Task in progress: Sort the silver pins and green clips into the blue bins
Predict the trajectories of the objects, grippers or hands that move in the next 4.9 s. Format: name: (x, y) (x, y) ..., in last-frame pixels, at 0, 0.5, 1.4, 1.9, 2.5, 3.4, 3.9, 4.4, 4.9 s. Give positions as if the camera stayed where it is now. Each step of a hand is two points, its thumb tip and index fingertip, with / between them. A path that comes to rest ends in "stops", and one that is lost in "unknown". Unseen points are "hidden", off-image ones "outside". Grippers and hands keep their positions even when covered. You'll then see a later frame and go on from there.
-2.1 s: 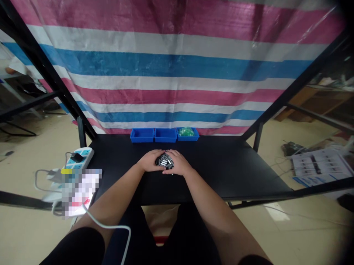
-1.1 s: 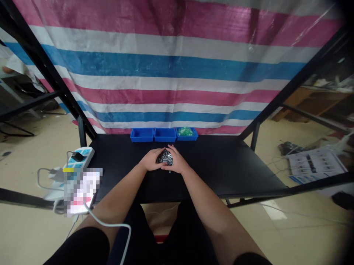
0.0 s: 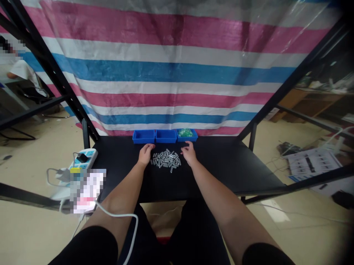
blue plastic bin: (187, 136) (186, 135) (199, 149) (194, 178) (208, 172) (202, 155) (200, 148) (197, 149) (189, 139)
pile of bagged green clips: (186, 132) (185, 132) (198, 145) (191, 173) (203, 167) (162, 162) (164, 161) stops
left hand: (152, 146)/(155, 147) (157, 150)/(158, 150) (160, 157)/(158, 153) (191, 190)/(185, 163) (180, 184)/(168, 157) (171, 177)/(152, 156) (168, 175)/(150, 154) (167, 174)/(162, 162) (166, 176)/(165, 164)
right hand: (183, 148)/(185, 142) (190, 145)/(192, 136) (198, 154)/(204, 153) (199, 183)/(212, 175) (201, 178)/(208, 165) unknown

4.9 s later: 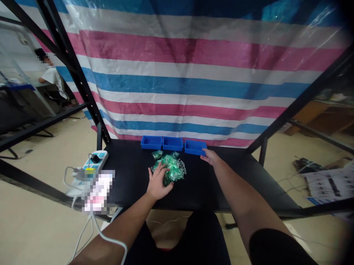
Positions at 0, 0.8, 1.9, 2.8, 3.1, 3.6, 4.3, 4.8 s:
left hand: (171, 183)/(170, 172) (170, 182)/(169, 172) (171, 184)/(169, 174) (165, 178)/(163, 172) (153, 173)/(151, 170) (167, 190)/(162, 180) (157, 182)/(157, 181) (157, 184)/(156, 180)
right hand: (201, 149)/(204, 149) (203, 163)/(210, 169) outside (165, 243)/(168, 241) (168, 232)/(171, 232) (170, 233)/(172, 232) (169, 235)/(170, 232) (173, 230)/(172, 226)

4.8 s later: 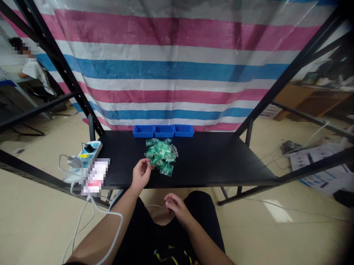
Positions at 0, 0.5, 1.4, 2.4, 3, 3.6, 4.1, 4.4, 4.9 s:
green clip packet: (166, 169) (168, 172) (183, 137) (180, 132) stops
left hand: (150, 165)/(149, 162) (161, 177)/(164, 177) (164, 181)/(168, 174) (163, 177)/(167, 173) (167, 185)/(168, 175) stops
right hand: (166, 202)/(165, 200) (171, 179)/(170, 177) (186, 135)/(188, 135) (183, 138)/(183, 135) (184, 145)/(184, 145) (181, 141)/(184, 131) (181, 141)/(184, 132) (182, 141)/(184, 132) (191, 137)/(189, 140)

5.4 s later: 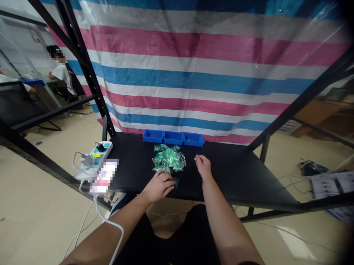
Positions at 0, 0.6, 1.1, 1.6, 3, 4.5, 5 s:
green clip packet: (174, 183) (170, 175) (172, 172) (175, 166) (171, 166) (189, 138) (190, 139)
left hand: (172, 187)/(177, 184) (169, 177)/(172, 175) (166, 177)/(172, 173) (169, 172)/(174, 165) (167, 173)/(170, 172) stops

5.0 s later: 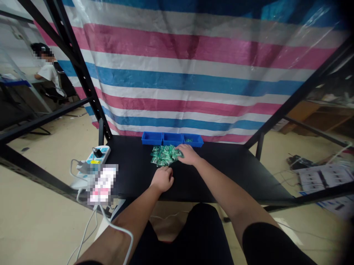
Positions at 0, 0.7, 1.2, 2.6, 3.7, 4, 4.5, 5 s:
green clip packet: hidden hidden hidden hidden (182, 156) (188, 153) (188, 140) (189, 140)
left hand: (171, 177)/(172, 176) (170, 177)/(172, 177) (171, 177)/(172, 177) (171, 177)/(171, 177) (165, 167)/(168, 158) stops
right hand: (179, 156)/(176, 150) (185, 162)/(182, 155) (188, 153)/(185, 151) (180, 160)/(179, 153) (183, 159)/(180, 157) (190, 153)/(188, 152) (191, 140)/(190, 140) (191, 142)/(187, 141)

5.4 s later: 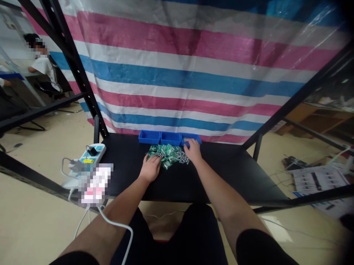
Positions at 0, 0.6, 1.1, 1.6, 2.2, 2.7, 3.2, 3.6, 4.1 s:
green clip packet: (166, 163) (167, 161) (168, 161) (168, 162) (170, 165) (168, 164) (170, 164) (168, 165) (179, 160)
left hand: (159, 163)/(163, 159) (166, 166)/(167, 160) (165, 163)/(164, 160) (165, 166)/(163, 161) (168, 165)/(165, 169) stops
right hand: (185, 145)/(184, 143) (171, 164)/(171, 158) (172, 162)/(172, 162) (171, 165)/(173, 162) (174, 163)/(175, 166) (174, 162)/(174, 169) unknown

